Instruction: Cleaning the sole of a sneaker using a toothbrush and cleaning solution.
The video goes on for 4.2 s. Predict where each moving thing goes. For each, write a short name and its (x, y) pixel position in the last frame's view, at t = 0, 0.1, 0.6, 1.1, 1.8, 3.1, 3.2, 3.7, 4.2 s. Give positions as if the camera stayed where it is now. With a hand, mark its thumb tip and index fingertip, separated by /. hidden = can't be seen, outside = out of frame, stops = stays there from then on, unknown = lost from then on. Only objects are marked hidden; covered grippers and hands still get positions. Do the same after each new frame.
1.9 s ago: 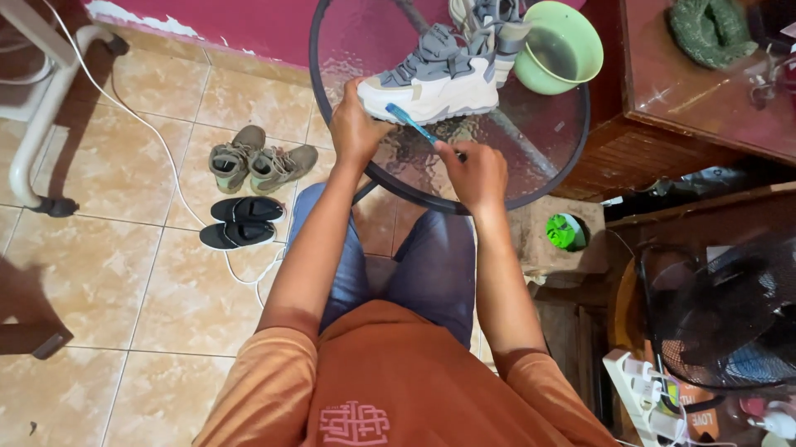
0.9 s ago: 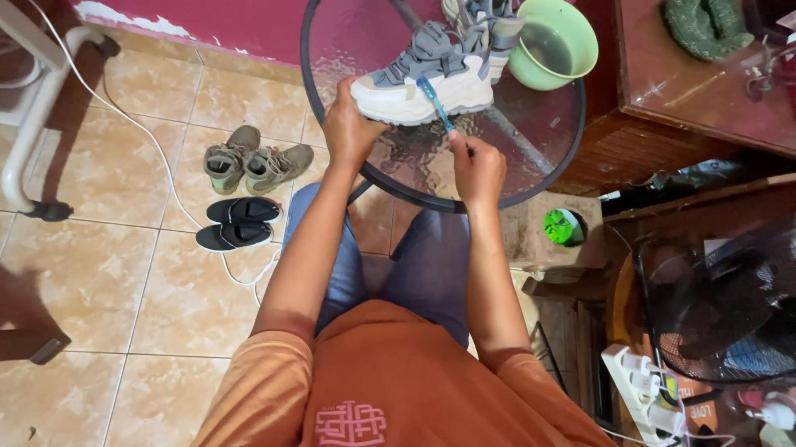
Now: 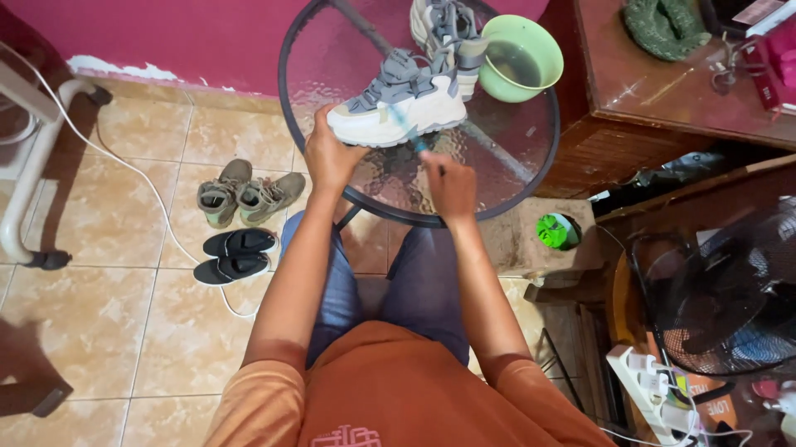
white and grey sneaker: (402, 108) (401, 108) (406, 110) (412, 115) (412, 118) (420, 119) (418, 119) (414, 118) (411, 120)
blue toothbrush: (412, 135) (427, 130) (428, 132) (412, 142) (438, 156) (445, 154) (456, 149) (440, 151) (433, 149)
left hand: (371, 142)/(334, 106) (372, 142)/(334, 106) (379, 149)/(336, 101) (393, 157)/(344, 95) (389, 165)/(347, 101) (418, 98)/(418, 96) (419, 104)/(426, 108) (425, 99)/(415, 120) (422, 97)/(419, 118)
right hand: (422, 154)/(422, 167) (433, 148)/(435, 159) (430, 147)/(437, 156) (419, 156)/(422, 164) (445, 169)/(447, 174) (454, 172)/(453, 175) (466, 165)/(464, 177) (451, 168)/(448, 177) (446, 165)/(444, 170)

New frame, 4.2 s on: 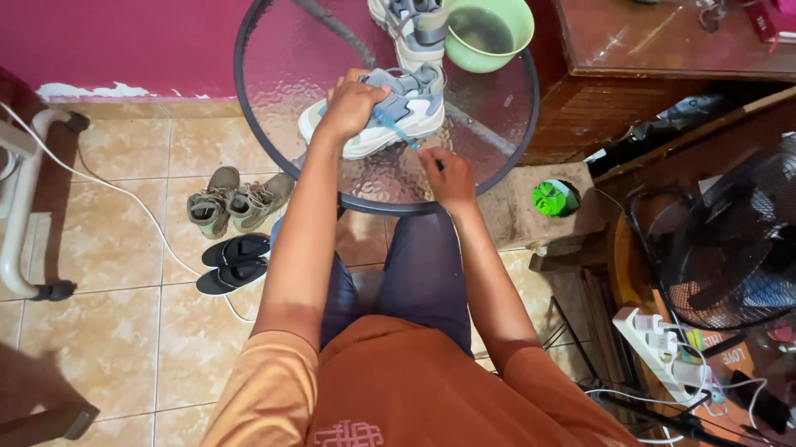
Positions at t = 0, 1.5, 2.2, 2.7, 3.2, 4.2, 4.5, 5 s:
blue toothbrush: (407, 138) (403, 142) (412, 135) (409, 137) (418, 134) (432, 119) (411, 135) (394, 133)
left hand: (387, 85)/(388, 107) (390, 86)/(377, 87) (388, 85)/(364, 73) (389, 84)/(367, 74) (387, 83)/(367, 77) (385, 83)/(377, 98) (387, 83)/(372, 83) (373, 75)/(369, 92)
right hand: (422, 153)/(422, 158) (417, 155)/(418, 157) (429, 154)/(424, 156) (421, 150)/(426, 170) (428, 148)/(433, 169) (441, 138)/(446, 153) (420, 150)/(427, 171) (406, 149)/(410, 157)

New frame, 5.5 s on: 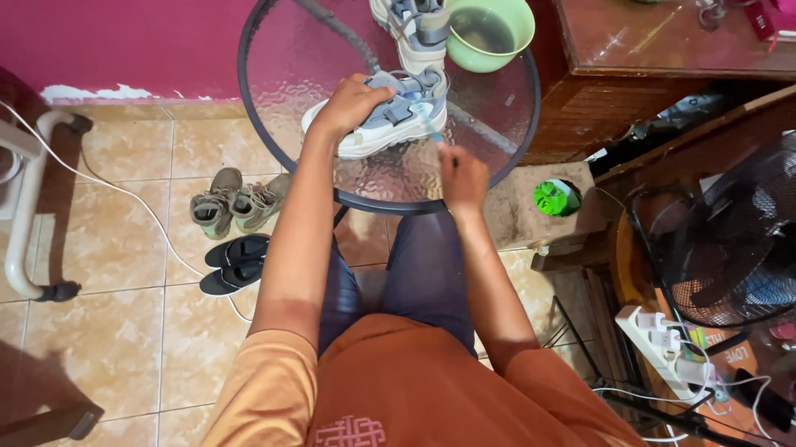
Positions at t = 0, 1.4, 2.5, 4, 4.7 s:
white and grey sneaker: (381, 113) (366, 120) (362, 122) (355, 106) (356, 104)
blue toothbrush: (434, 133) (444, 152) (435, 117) (426, 120) (421, 143)
left hand: (393, 87)/(392, 101) (436, 106)/(412, 112) (421, 99)/(413, 110) (420, 68)/(403, 78) (420, 68)/(404, 83)
right hand: (442, 148)/(440, 153) (446, 175)/(437, 161) (437, 134)/(436, 113) (421, 145)/(427, 120) (419, 169)/(426, 142)

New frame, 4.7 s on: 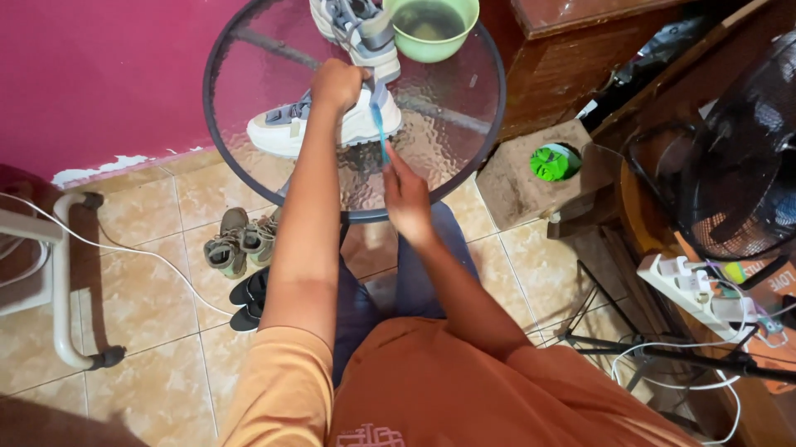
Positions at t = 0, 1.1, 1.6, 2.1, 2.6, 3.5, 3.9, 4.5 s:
white and grey sneaker: (317, 122) (320, 135) (332, 130) (332, 118) (329, 119) (322, 121) (333, 124) (332, 117)
blue toothbrush: (383, 143) (442, 136) (434, 155) (406, 172) (370, 159) (362, 171) (373, 166) (367, 168)
left hand: (368, 71)/(357, 89) (390, 102)/(363, 113) (373, 146)/(356, 139) (370, 138)/(350, 134) (347, 140)/(344, 144) (339, 144)/(336, 149) (359, 139)/(347, 149) (348, 138)/(354, 136)
right hand: (387, 168)/(388, 141) (445, 155)/(443, 133) (434, 176)/(434, 156) (412, 191)/(408, 178) (372, 180)/(369, 159) (371, 195)/(365, 173) (375, 186)/(374, 166) (372, 194)/(370, 172)

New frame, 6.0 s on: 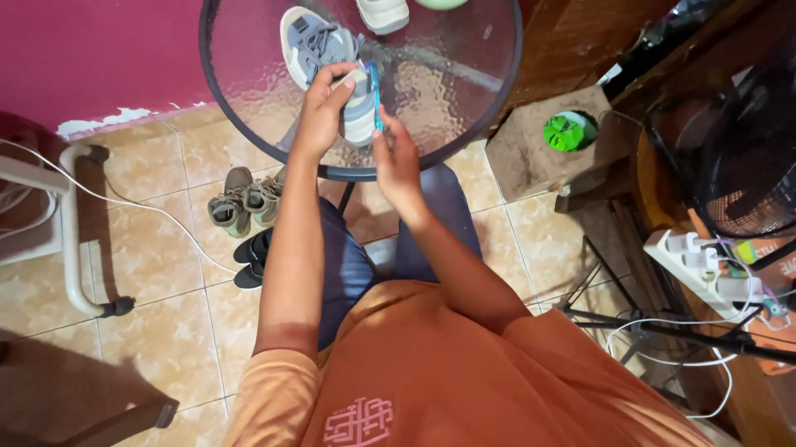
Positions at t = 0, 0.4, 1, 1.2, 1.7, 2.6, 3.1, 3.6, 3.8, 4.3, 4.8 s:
white and grey sneaker: (333, 68) (334, 70) (332, 69) (332, 70) (333, 71) (320, 73) (310, 76) (315, 89) stops
blue toothbrush: (377, 107) (377, 102) (374, 110) (365, 126) (365, 119) (414, 113) (386, 111) (374, 146) (373, 135) (374, 122) (367, 119)
left hand: (351, 81)/(356, 68) (346, 89)/(357, 71) (348, 86)/(350, 62) (346, 82)/(349, 63) (330, 81)/(349, 55) (326, 109)/(363, 104) (343, 102)/(360, 113) (349, 102)/(343, 87) (347, 92)/(320, 91) (353, 85)/(309, 90) (353, 84)/(309, 88)
right hand: (378, 132)/(380, 108) (377, 135)/(378, 111) (378, 141)/(380, 117) (368, 153)/(368, 129) (371, 148)/(368, 125) (437, 137)/(425, 126) (416, 128)/(407, 123) (397, 151)/(399, 148) (396, 138)/(401, 139) (390, 125)/(401, 124) (388, 125)/(396, 125)

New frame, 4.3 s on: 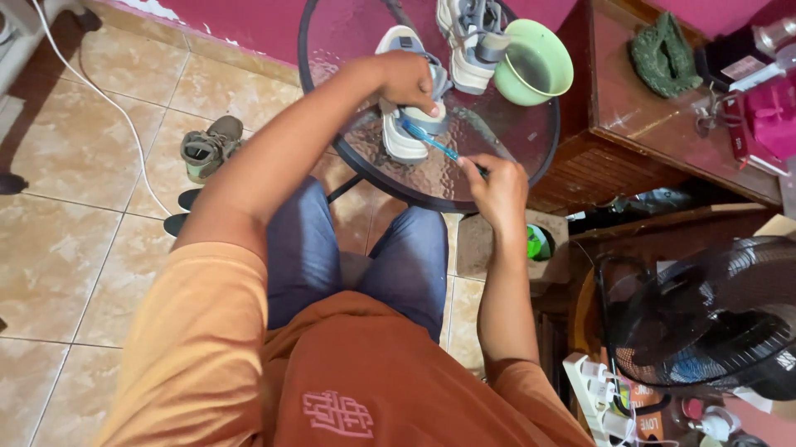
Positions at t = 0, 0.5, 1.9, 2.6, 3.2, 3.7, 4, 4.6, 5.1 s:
blue toothbrush: (445, 150) (439, 145) (452, 145) (451, 149) (426, 154) (466, 151) (462, 153) (463, 149) (439, 136)
left hand: (439, 113)/(405, 96) (438, 113)/(406, 95) (437, 109)/(412, 102) (442, 101)/(405, 92) (408, 120)/(396, 102) (393, 117)/(389, 120) (393, 118)/(387, 120) (416, 127)/(413, 142) (408, 134)/(413, 148)
right hand: (459, 160)/(464, 164) (456, 159)/(457, 163) (466, 155)/(467, 158) (462, 160)/(457, 163) (437, 180)/(428, 181) (466, 178)/(457, 183) (463, 177)/(455, 183) (475, 171)/(471, 174) (457, 149)/(461, 156)

